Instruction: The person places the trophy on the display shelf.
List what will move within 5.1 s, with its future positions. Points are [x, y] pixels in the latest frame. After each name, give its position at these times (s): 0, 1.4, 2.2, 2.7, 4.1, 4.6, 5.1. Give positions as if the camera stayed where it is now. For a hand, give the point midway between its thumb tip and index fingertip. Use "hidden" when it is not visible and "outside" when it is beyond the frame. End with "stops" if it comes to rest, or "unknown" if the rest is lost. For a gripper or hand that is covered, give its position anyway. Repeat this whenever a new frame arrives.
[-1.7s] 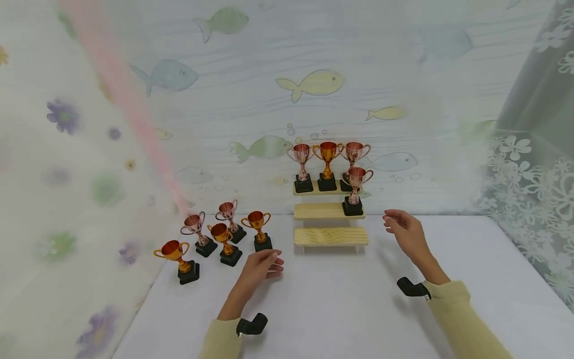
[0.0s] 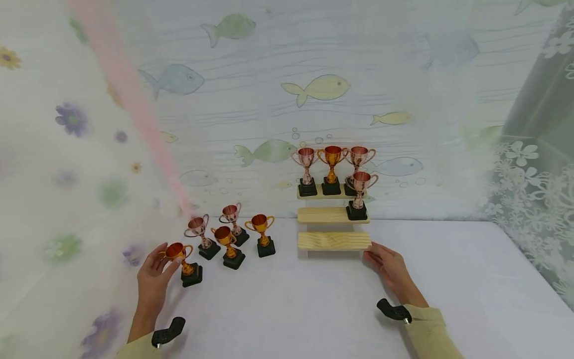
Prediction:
small gold trophy: [183, 263] [200, 266] [287, 234] [324, 205] [332, 195] stops
left hand: [172, 248] [190, 248] [282, 219] [322, 189] [324, 179] [285, 198] [178, 224]

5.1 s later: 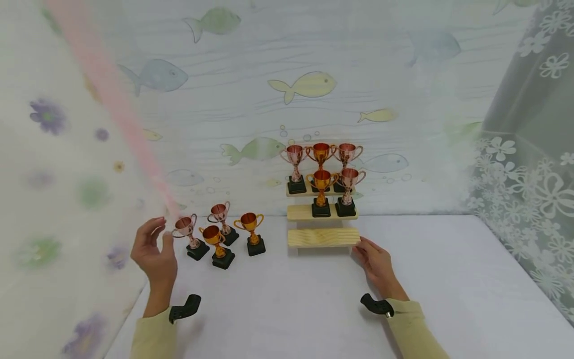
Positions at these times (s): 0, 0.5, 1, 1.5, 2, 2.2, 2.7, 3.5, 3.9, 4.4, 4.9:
small rose-pink trophy: [190, 237] [190, 237] [192, 237] [191, 237] [187, 238] [180, 240] [157, 214] [262, 188] [289, 195] [294, 195] [297, 194]
left hand: [164, 225] [176, 226] [183, 222] [183, 223] [178, 223] [170, 225] [144, 198] [257, 173] [286, 181] [293, 180] [294, 180]

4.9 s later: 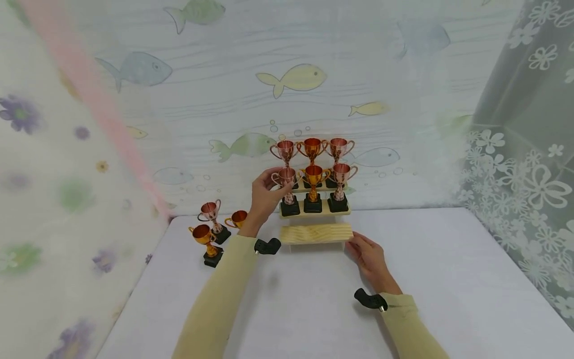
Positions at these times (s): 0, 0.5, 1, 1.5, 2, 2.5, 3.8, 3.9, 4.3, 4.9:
small gold trophy: [207, 245] [207, 245] [207, 245] [207, 245] [207, 246] [208, 247] [262, 243] [270, 242] [302, 230] [329, 214]
left hand: [286, 177] [256, 179] [188, 204] [195, 228] [199, 233] [201, 235] [255, 231] [264, 229] [297, 217] [326, 201]

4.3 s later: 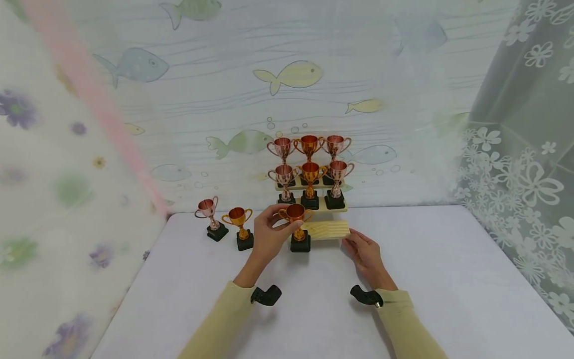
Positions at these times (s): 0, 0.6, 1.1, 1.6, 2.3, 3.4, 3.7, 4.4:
small gold trophy: [298, 227] [325, 212] [333, 210] stops
left hand: [293, 214] [323, 198] [332, 197] [335, 196] [327, 206] [229, 236] [230, 224] [236, 214]

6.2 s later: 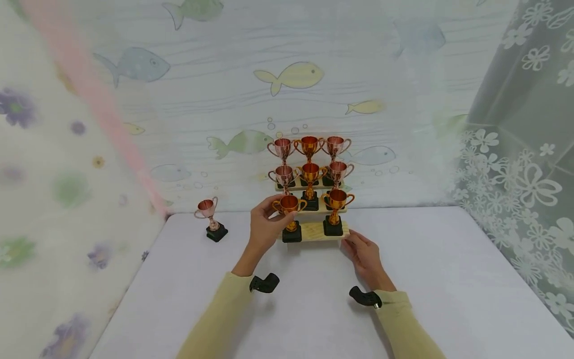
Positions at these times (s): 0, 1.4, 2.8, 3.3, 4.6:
small gold trophy: [291, 217] [308, 214] stops
small rose-pink trophy: [212, 219] [212, 219] [211, 220] [212, 219] [258, 218]
left hand: [288, 203] [287, 214] [204, 206] [206, 205] [252, 207]

